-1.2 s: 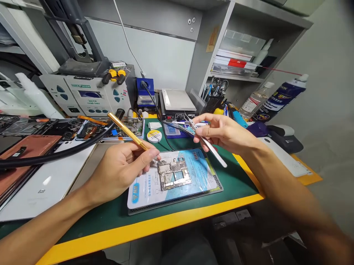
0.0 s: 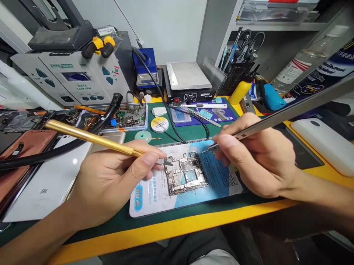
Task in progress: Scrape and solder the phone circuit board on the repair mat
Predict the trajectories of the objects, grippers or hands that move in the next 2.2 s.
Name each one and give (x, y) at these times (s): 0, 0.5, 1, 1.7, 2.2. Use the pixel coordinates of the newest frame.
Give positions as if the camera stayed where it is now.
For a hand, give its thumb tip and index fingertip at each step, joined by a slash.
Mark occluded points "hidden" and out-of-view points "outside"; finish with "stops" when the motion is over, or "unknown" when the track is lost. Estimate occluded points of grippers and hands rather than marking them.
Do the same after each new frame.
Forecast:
gold-handled precision knife: (110, 150) (102, 166) (108, 172) (104, 185) (111, 199)
silver metal tweezers: (277, 119) (268, 127) (260, 144) (258, 193) (231, 227)
right hand: (212, 139)/(221, 154) (200, 145)/(216, 162) (194, 171)/(208, 184) (201, 192)/(207, 205) (200, 207)/(203, 223)

